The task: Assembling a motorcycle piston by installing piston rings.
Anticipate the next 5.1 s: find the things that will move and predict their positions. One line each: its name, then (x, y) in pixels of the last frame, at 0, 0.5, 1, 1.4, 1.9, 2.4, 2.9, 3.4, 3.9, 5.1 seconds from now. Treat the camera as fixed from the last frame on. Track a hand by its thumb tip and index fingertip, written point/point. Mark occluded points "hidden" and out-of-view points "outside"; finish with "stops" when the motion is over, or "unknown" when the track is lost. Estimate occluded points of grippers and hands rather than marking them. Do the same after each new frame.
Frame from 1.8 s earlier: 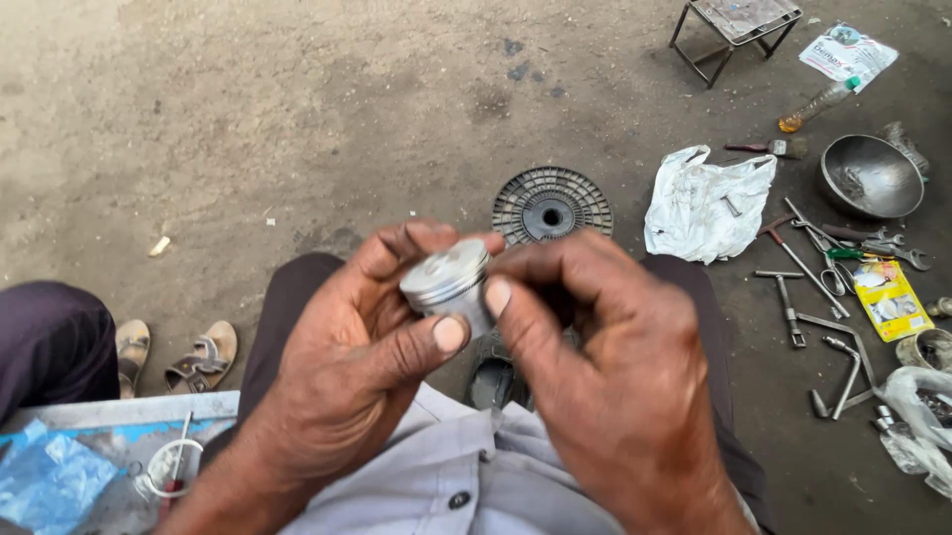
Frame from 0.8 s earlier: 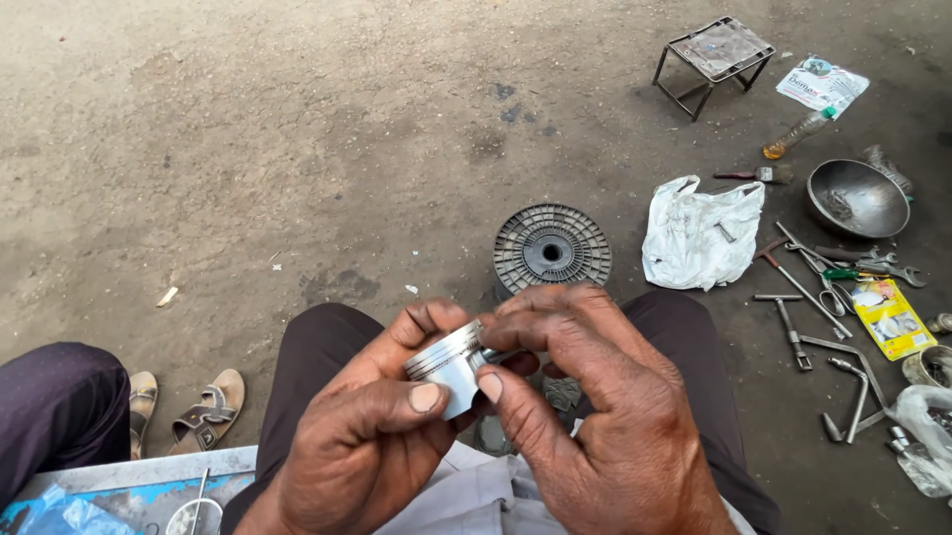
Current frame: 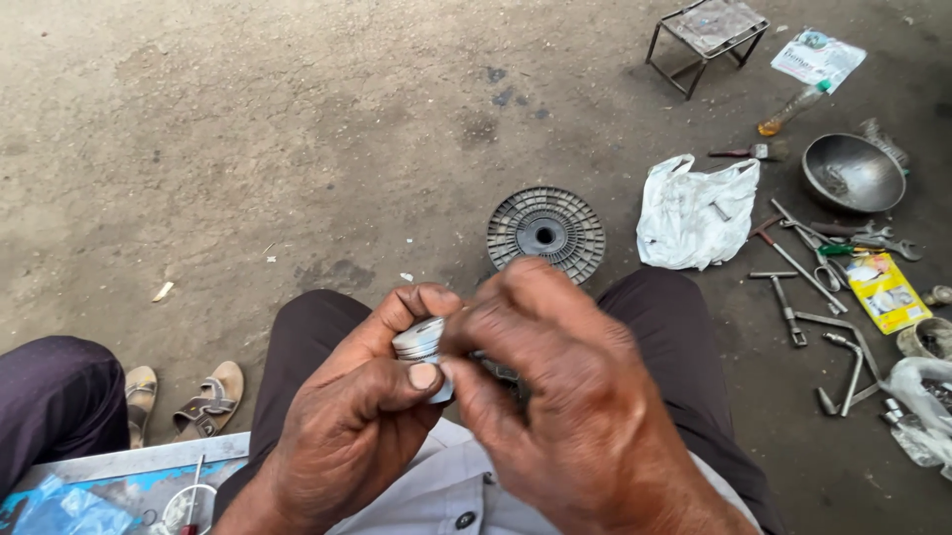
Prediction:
silver piston with wrist pin: (424, 351) (441, 343) (450, 339) (460, 355) (466, 390) (464, 389) (460, 397) (456, 390) (450, 390) (456, 378)
left hand: (415, 370)/(452, 309) (417, 362)/(439, 294) (451, 401)/(445, 288) (455, 418)/(465, 282) (448, 457)/(469, 343) (441, 439)/(456, 352) (439, 450)/(468, 370) (441, 415)/(456, 354) (437, 355)/(451, 340) (428, 395)/(452, 333)
right hand: (453, 366)/(450, 344) (479, 351)/(487, 307) (478, 408)/(471, 302) (505, 405)/(474, 325) (515, 396)/(471, 358) (498, 396)/(472, 358) (503, 386)/(473, 365) (485, 417)/(482, 350) (472, 423)/(480, 350) (477, 416)/(479, 342)

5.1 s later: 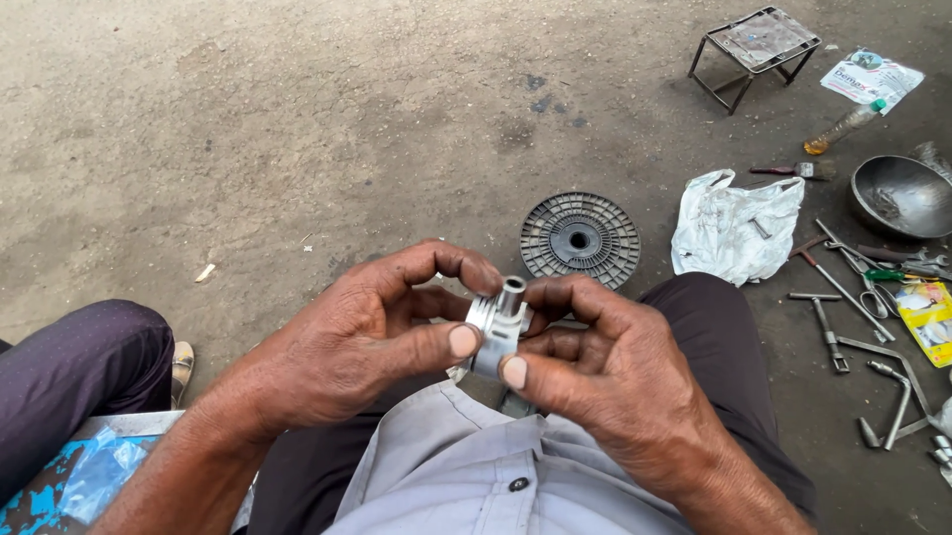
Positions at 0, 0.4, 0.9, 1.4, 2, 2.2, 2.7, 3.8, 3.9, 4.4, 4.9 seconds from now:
silver piston with wrist pin: (494, 334) (487, 330) (482, 336) (471, 315) (463, 306) (466, 312) (476, 313) (488, 318) (490, 321) (487, 317) (482, 319)
left hand: (470, 342)/(493, 291) (476, 375)/(496, 286) (463, 373)/(480, 273) (409, 292)/(495, 275) (404, 289)/(483, 281) (398, 286)/(481, 283) (416, 292)/(479, 284) (455, 337)/(478, 286) (457, 343)/(477, 287) (449, 325)/(487, 284) (468, 353)/(488, 287)
right hand: (514, 370)/(515, 308) (516, 359)/(514, 310) (517, 355)/(505, 302) (497, 344)/(506, 304) (494, 346)/(483, 303) (498, 351)/(504, 302) (501, 351)/(483, 313) (527, 333)/(520, 291) (525, 339)/(507, 294) (502, 347)/(503, 302) (523, 339)/(541, 320)

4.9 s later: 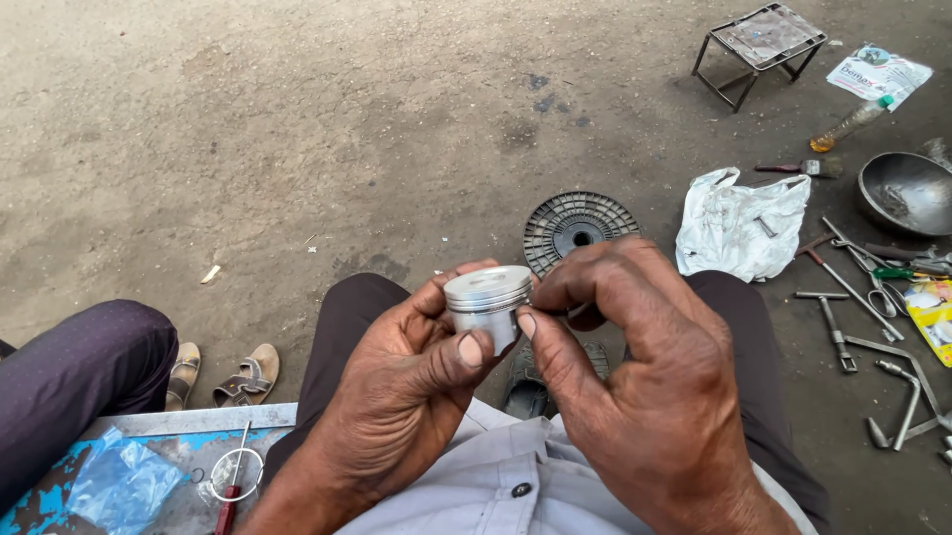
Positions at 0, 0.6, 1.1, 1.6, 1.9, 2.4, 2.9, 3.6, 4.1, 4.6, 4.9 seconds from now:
silver piston with wrist pin: (489, 305) (476, 288) (479, 287) (479, 287) (476, 294) (489, 306) (505, 328) (513, 353) (500, 332) (512, 324) (508, 335)
left hand: (476, 339)/(494, 274) (481, 334)/(464, 268) (494, 348)/(454, 273) (477, 326)/(467, 256) (469, 328)/(478, 250) (462, 322)/(485, 269) (437, 308)/(464, 277) (443, 300)/(467, 297) (449, 308)/(466, 300) (457, 313)/(471, 307) (456, 304)/(479, 299)
right hand: (531, 324)/(550, 306) (519, 329)/(517, 288) (511, 327)/(543, 268) (509, 315)/(527, 283) (514, 320)/(525, 290) (546, 309)/(527, 278) (519, 378)/(489, 293) (531, 388)/(494, 318) (500, 363)/(504, 312) (490, 335)/(508, 293) (505, 363)/(505, 309)

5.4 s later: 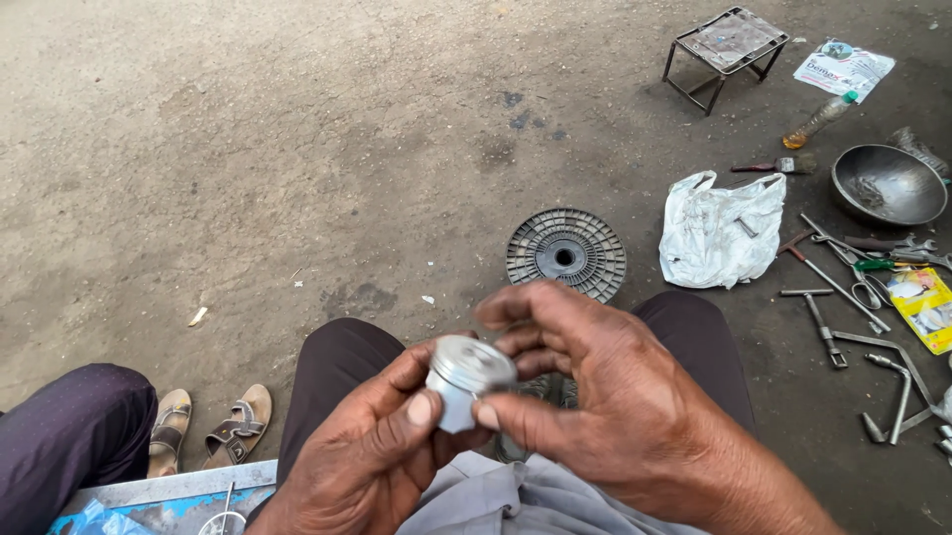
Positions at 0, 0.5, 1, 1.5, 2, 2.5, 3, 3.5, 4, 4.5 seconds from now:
silver piston with wrist pin: (469, 377) (420, 357) (416, 359) (422, 363) (426, 370) (423, 370) stops
left hand: (419, 383)/(465, 345) (399, 382)/(438, 325) (414, 396)/(422, 322) (432, 409)/(420, 323) (411, 406)/(440, 334) (401, 407)/(436, 334) (407, 408)/(447, 335) (409, 412)/(445, 337) (403, 408)/(445, 335) (414, 417)/(438, 332)
right hand: (477, 424)/(470, 342) (472, 385)/(478, 359) (447, 385)/(461, 320) (462, 377)/(471, 338) (479, 357)/(475, 343) (472, 379)/(469, 359) (452, 402)/(442, 377) (454, 409)/(446, 387) (458, 403)/(446, 373) (458, 405)/(430, 377)

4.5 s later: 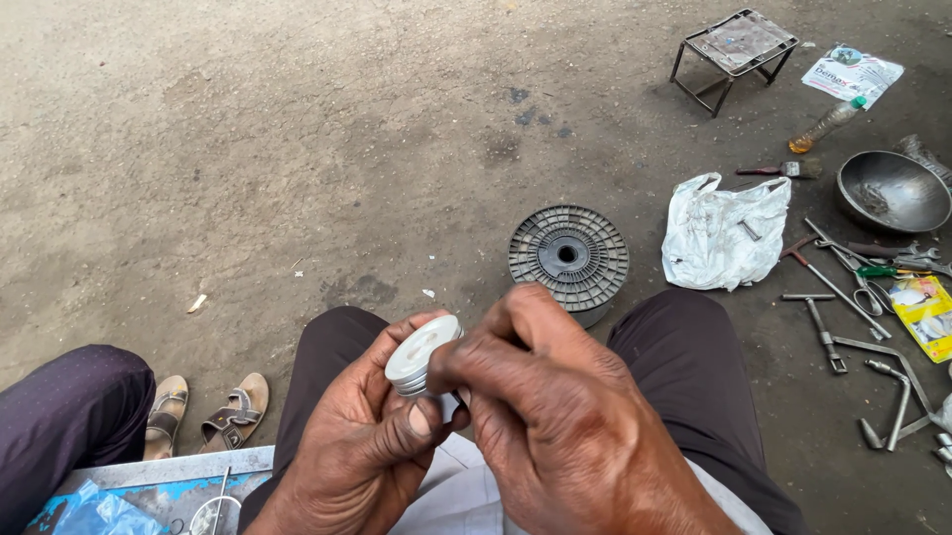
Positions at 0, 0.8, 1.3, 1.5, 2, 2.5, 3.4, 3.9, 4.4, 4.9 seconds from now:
silver piston with wrist pin: (422, 361) (432, 362) (440, 366) (440, 365) (439, 357) (442, 355) (439, 348) (433, 345) (444, 342) (451, 340)
left hand: (418, 406)/(443, 323) (433, 406)/(450, 330) (432, 396)/(455, 333) (425, 391)/(456, 335) (409, 371)/(451, 330) (429, 386)/(438, 330) (400, 368)/(459, 323) (411, 364)/(462, 323) (397, 348)/(454, 334) (438, 362)/(471, 329)
right hand: (463, 395)/(436, 365) (484, 395)/(451, 366) (494, 393)/(472, 371) (491, 388)/(472, 369) (481, 383)/(485, 353) (467, 382)/(486, 323) (480, 371)/(483, 352) (469, 382)/(453, 354) (476, 370)/(478, 326) (488, 367)/(477, 349)

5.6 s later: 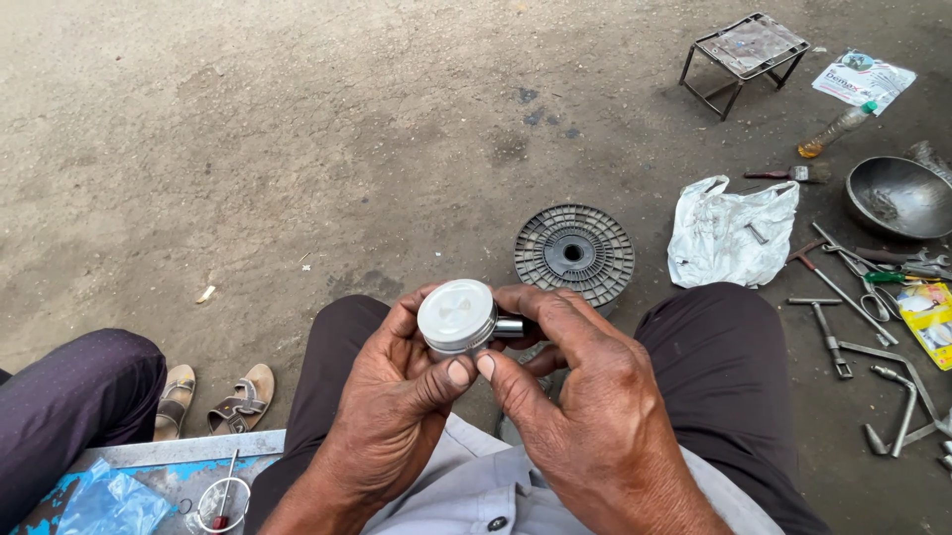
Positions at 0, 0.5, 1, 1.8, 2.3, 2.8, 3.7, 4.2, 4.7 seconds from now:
silver piston with wrist pin: (458, 320) (498, 361) (518, 390) (529, 391) (523, 376) (476, 326) (462, 319) (459, 317) (469, 320)
left hand: (466, 361)/(458, 288) (497, 412)/(479, 300) (469, 371)/(510, 343) (496, 392)/(510, 356) (470, 368)/(500, 354) (439, 337)/(478, 302) (431, 339)/(479, 296) (442, 346)/(464, 297) (452, 348)/(476, 295)
right hand: (486, 363)/(494, 299) (512, 404)/(484, 311) (526, 437)/(520, 357) (535, 374)/(546, 359) (514, 419)/(507, 352) (502, 356)/(517, 291) (496, 361)/(490, 335) (475, 372)/(471, 339) (474, 394)/(466, 348)

